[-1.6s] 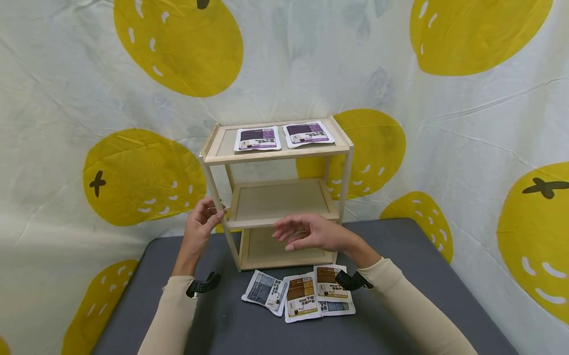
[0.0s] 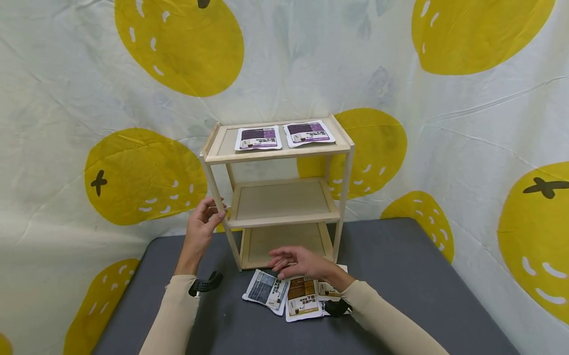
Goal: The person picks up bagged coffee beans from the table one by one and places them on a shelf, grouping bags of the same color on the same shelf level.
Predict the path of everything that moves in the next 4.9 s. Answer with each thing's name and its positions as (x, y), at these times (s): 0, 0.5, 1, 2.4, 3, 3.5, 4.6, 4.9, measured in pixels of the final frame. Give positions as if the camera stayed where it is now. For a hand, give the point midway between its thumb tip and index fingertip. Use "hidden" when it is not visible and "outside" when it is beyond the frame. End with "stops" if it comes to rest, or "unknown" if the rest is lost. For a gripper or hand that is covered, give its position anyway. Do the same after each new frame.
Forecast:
blue coffee bag: (267, 292) (267, 292) (267, 292) (274, 294) (276, 293) (274, 287) (272, 252) (277, 235)
right hand: (278, 267) (275, 275) (273, 282) (280, 292) (281, 289) (281, 282) (286, 245) (291, 229)

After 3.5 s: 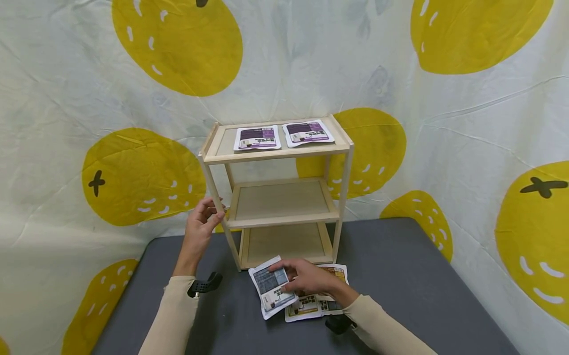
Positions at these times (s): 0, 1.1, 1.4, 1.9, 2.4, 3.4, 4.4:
blue coffee bag: (273, 287) (271, 252) (277, 235) (285, 214) (292, 204) (296, 195) (302, 198)
right hand: (280, 282) (285, 245) (291, 229) (301, 209) (308, 198) (309, 190) (313, 191)

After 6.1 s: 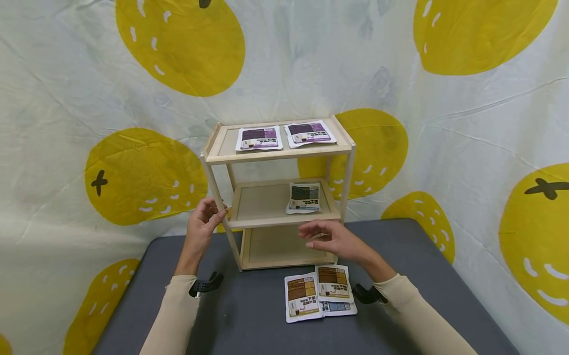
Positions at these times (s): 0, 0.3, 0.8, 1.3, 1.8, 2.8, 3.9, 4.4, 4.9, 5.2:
blue coffee bag: (333, 306) (333, 306) (333, 306) (333, 306) (333, 306) (342, 306) (340, 292) (340, 282) (350, 289) (348, 272)
brown coffee bag: (333, 283) (333, 283) (333, 283) (333, 283) (330, 284) (322, 289) (317, 291) stops
brown coffee bag: (303, 298) (303, 298) (303, 298) (303, 298) (303, 298) (293, 301) stops
right hand: (309, 240) (315, 247) (325, 261) (337, 267) (342, 271) (341, 279) (339, 265) (335, 262) (339, 268) (337, 258)

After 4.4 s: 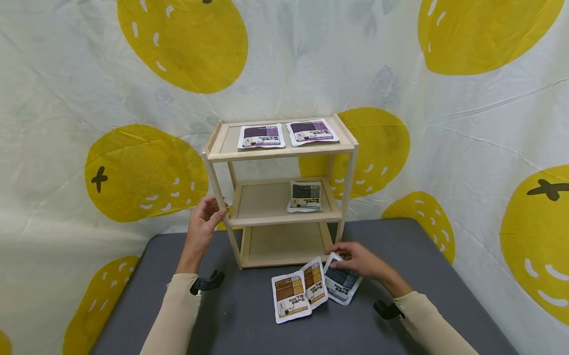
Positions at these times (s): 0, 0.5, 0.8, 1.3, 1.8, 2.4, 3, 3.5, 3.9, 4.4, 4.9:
blue coffee bag: (341, 281) (351, 289) (349, 272) (340, 259) (316, 276) (319, 270) (313, 272) (310, 276) (310, 274) (307, 271) (304, 267)
right hand: (335, 261) (340, 267) (338, 257) (331, 249) (309, 271) (318, 261) (319, 269) (319, 273) (319, 273) (317, 267) (314, 261)

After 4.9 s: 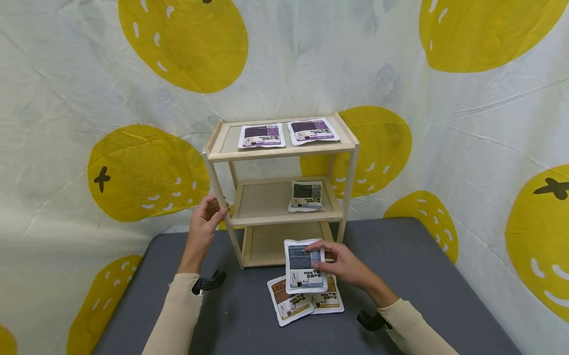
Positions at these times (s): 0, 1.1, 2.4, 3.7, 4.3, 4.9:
blue coffee bag: (305, 266) (298, 252) (287, 235) (278, 217) (275, 209) (272, 205)
right hand: (315, 260) (309, 242) (299, 223) (290, 205) (287, 199) (284, 193)

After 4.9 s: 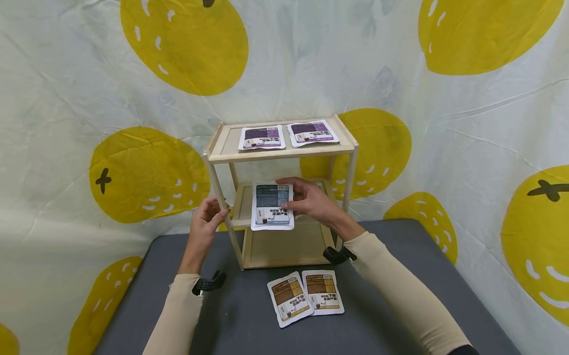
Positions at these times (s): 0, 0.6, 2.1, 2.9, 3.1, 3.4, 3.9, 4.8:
right hand: (284, 194) (280, 189) (280, 183) (279, 180) (279, 182) (278, 189) (280, 199) (283, 229)

